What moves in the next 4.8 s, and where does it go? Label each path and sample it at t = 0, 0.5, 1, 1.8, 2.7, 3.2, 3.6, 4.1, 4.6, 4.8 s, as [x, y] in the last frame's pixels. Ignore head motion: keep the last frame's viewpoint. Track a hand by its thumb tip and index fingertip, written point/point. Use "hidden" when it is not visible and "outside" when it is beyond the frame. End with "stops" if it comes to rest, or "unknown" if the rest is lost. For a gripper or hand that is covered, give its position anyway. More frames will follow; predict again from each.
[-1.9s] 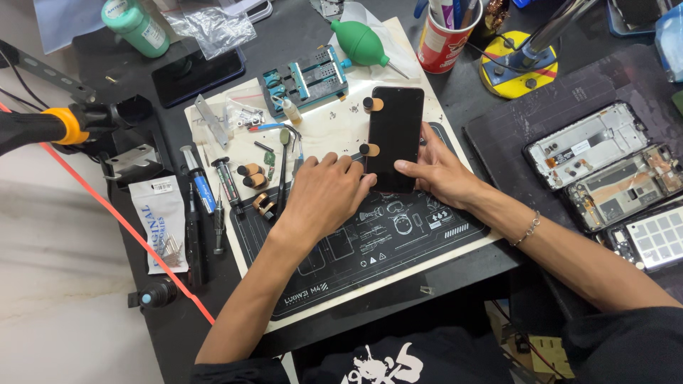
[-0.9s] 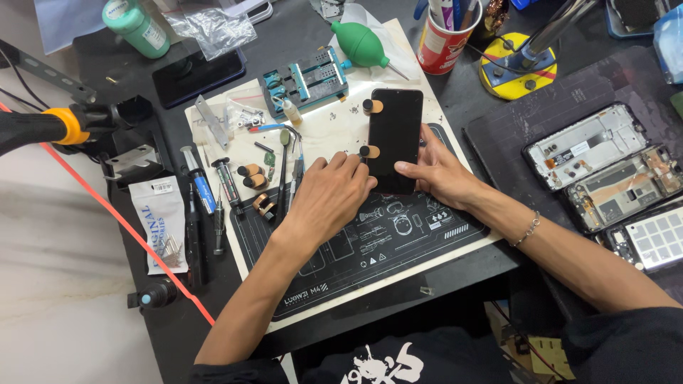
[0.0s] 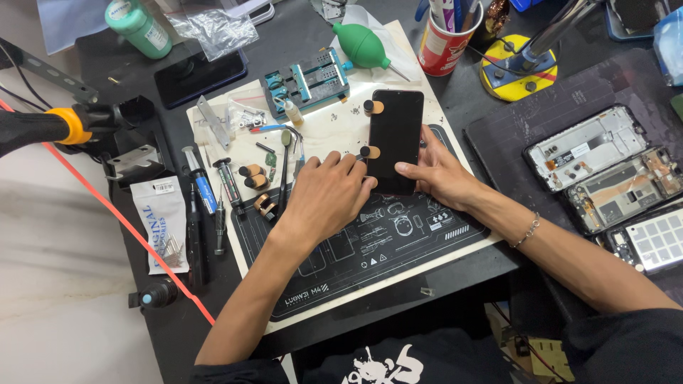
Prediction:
red smartphone with black screen: [395, 142] [395, 143] [396, 140] [397, 142] [400, 141] [409, 129] [412, 129] [417, 135] [424, 159] [423, 162]
copper clamp with black knob: hidden hidden hidden hidden [379, 167] [372, 168] [368, 171] [368, 167] [364, 159] [364, 152]
left hand: [372, 182]/[352, 179] [372, 183]/[355, 183] [373, 182]/[354, 181] [374, 184]/[355, 183] [372, 182]/[363, 166] [363, 180]/[363, 162] [369, 178]/[365, 161] [372, 182]/[367, 156] [369, 174]/[366, 141] [362, 169]/[363, 138]
right hand: [400, 165]/[403, 124] [398, 166]/[399, 125] [401, 165]/[402, 124] [398, 165]/[399, 123] [410, 153]/[398, 127] [407, 158]/[407, 119] [403, 164]/[405, 130] [404, 164]/[406, 144] [409, 160]/[399, 145] [402, 169]/[398, 132]

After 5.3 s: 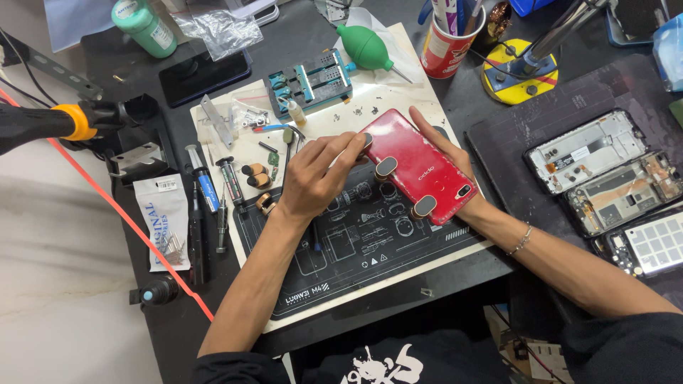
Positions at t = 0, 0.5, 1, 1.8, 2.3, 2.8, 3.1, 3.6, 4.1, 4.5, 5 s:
red smartphone with black screen: [417, 166] [395, 164] [387, 162] [391, 166] [387, 172] [386, 182] [386, 182] [385, 182] [387, 179] [385, 176] [388, 172]
copper clamp with black knob: [364, 142] [357, 145] [354, 165] [356, 175] hidden hidden hidden hidden [345, 193] [346, 189] [349, 185]
left hand: [350, 153]/[361, 133] [347, 149]/[355, 137] [334, 166]/[344, 143] [350, 168]/[347, 160] [358, 171]/[354, 157] [359, 176]/[365, 161] [357, 179]/[362, 163] [356, 179]/[361, 165] [364, 181]/[368, 159] [365, 179]/[351, 164] [364, 172]/[359, 160]
right hand: [401, 178]/[415, 111] [413, 165]/[402, 148] [414, 171]/[409, 149] [416, 174]/[408, 151] [408, 181]/[395, 155] [410, 191]/[388, 162] [411, 194]/[388, 165] [413, 191]/[390, 164] [416, 187]/[393, 159] [416, 186]/[389, 159] [417, 179]/[394, 155]

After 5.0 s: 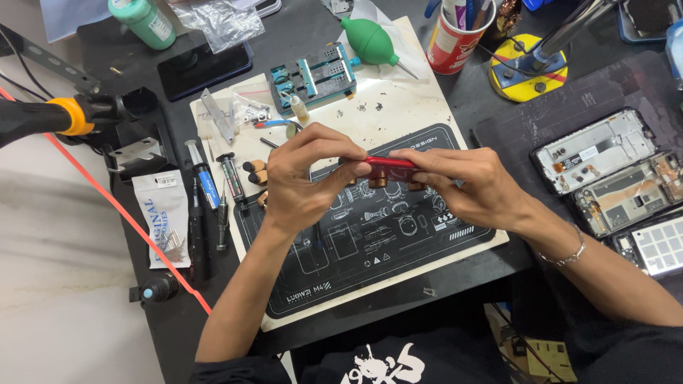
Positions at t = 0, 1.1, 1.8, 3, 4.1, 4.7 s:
red smartphone with black screen: [391, 169] [392, 166] [392, 163] [392, 152] [390, 160] [398, 178]
copper clamp with black knob: [351, 181] [355, 146] hidden [336, 178] [350, 189] [365, 200]
left hand: [367, 168]/[362, 156] [361, 180]/[362, 171] [355, 157]/[346, 165] [337, 141]/[340, 133] [353, 162]/[354, 156] [377, 180]/[377, 168]
right hand: [420, 175]/[397, 151] [434, 165]/[400, 155] [433, 161]/[400, 153] [432, 152]/[425, 132] [438, 154]/[429, 134] [435, 196]/[424, 158]

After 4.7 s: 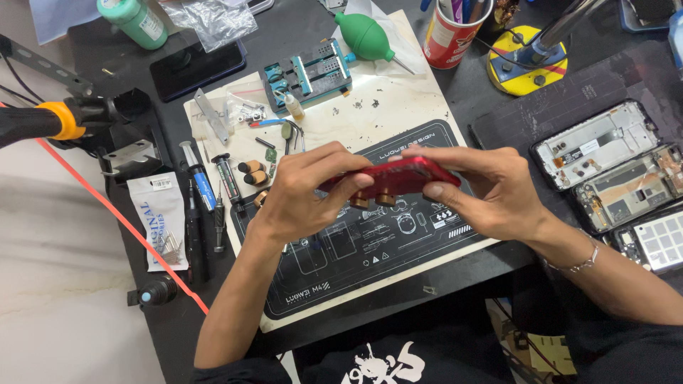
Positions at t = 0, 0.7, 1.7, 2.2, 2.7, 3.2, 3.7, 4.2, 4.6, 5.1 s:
red smartphone with black screen: [393, 177] [407, 194] [390, 208] [408, 185] [384, 169] [377, 145] [415, 105] [398, 119] [408, 129] [397, 148]
copper clamp with black knob: [360, 201] hidden hidden hidden [348, 143] [368, 90] [453, 46] [433, 66] [441, 81] [426, 100]
left hand: [371, 180]/[370, 168] [385, 199]/[394, 175] [384, 184]/[384, 172] [389, 193]/[385, 176] [373, 180]/[377, 171] [391, 192]/[401, 186] [356, 145]/[343, 164] [378, 161]/[372, 160] [383, 166]/[375, 164] [375, 155]/[368, 153]
right hand: [430, 195]/[419, 157] [418, 201]/[410, 177] [412, 195]/[403, 175] [408, 192]/[401, 168] [428, 132]/[397, 187] [422, 167]/[411, 140] [418, 163]/[415, 116] [404, 180]/[403, 127] [410, 161]/[406, 147] [397, 178]/[403, 174]

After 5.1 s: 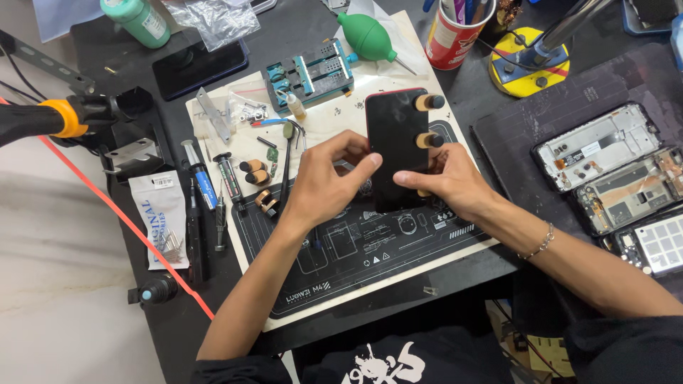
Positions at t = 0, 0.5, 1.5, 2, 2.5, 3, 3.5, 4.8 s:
red smartphone with black screen: [399, 149] [392, 159] [388, 164] [395, 161] [393, 161] [388, 164] stops
copper clamp with black knob: [429, 102] [418, 114] [412, 123] [417, 112] [416, 117] [410, 121] stops
left hand: [377, 157]/[371, 155] [366, 159]/[378, 159] [355, 158]/[372, 166] [372, 153]/[381, 163] [374, 174]/[385, 156] [369, 163]/[374, 168] [369, 167]/[379, 165] [366, 151]/[371, 169]
right hand: [400, 180]/[405, 176] [393, 186]/[401, 184] [391, 191]/[397, 189] [397, 183]/[411, 180] [396, 187]/[397, 180] [393, 191]/[400, 190] [393, 191]/[399, 190] [396, 191]/[406, 189]

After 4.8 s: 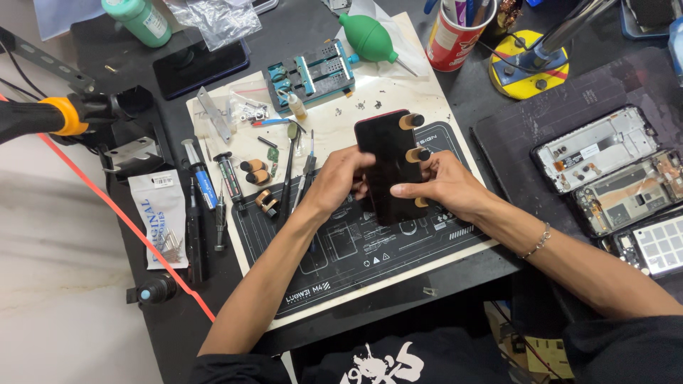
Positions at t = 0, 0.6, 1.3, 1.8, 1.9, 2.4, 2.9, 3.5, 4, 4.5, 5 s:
red smartphone with black screen: [392, 167] [392, 170] [388, 177] [386, 182] [386, 184] [387, 186] [388, 186] [386, 188] [387, 188] [386, 190] [386, 194]
copper clamp with black knob: [411, 122] [409, 121] [403, 131] [395, 135] [392, 138] [392, 141] [393, 141] [390, 143] [389, 144] [385, 147] [379, 150]
left hand: [368, 152]/[373, 169] [364, 135]/[374, 171] [371, 144]/[365, 150] [361, 139]/[360, 146] [356, 140]/[361, 146] [352, 143]/[361, 149] [360, 148]/[360, 152] [363, 144]/[361, 151] [368, 159]/[359, 157] [366, 158]/[361, 161] [359, 155]/[362, 170]
right hand: [398, 192]/[408, 190] [395, 194]/[413, 189] [398, 203]/[417, 197] [396, 207]/[402, 202] [397, 208]/[403, 203] [398, 210]/[404, 204] [399, 210]/[404, 204] [396, 211]/[411, 205] [399, 211]/[420, 206] [398, 214]/[426, 207] [399, 217]/[412, 211]

